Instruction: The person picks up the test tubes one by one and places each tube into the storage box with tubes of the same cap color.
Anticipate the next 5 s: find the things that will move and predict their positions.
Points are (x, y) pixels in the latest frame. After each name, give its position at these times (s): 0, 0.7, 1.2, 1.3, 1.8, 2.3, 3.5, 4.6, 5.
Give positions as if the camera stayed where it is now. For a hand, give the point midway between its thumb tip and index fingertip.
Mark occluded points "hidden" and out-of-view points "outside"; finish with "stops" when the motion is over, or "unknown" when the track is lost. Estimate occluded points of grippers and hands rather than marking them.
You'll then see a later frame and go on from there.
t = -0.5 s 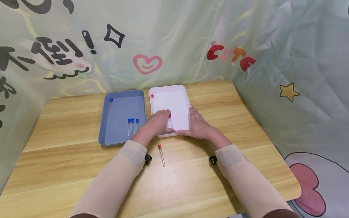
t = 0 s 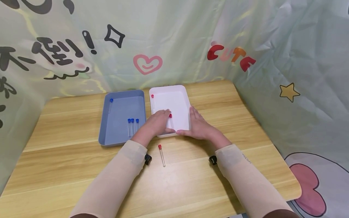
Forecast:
left hand: (175, 121) (175, 121) (173, 121) (173, 121) (168, 126) (163, 134) (164, 154) stops

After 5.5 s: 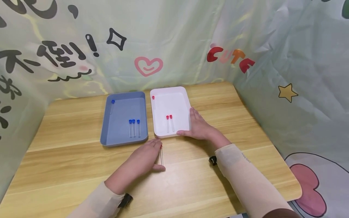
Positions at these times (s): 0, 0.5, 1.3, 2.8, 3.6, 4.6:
red-capped test tube: (161, 156) (160, 154) (160, 141) (169, 119) (175, 120) (176, 122)
left hand: (166, 156) (165, 154) (165, 140) (173, 120) (180, 122) (180, 123)

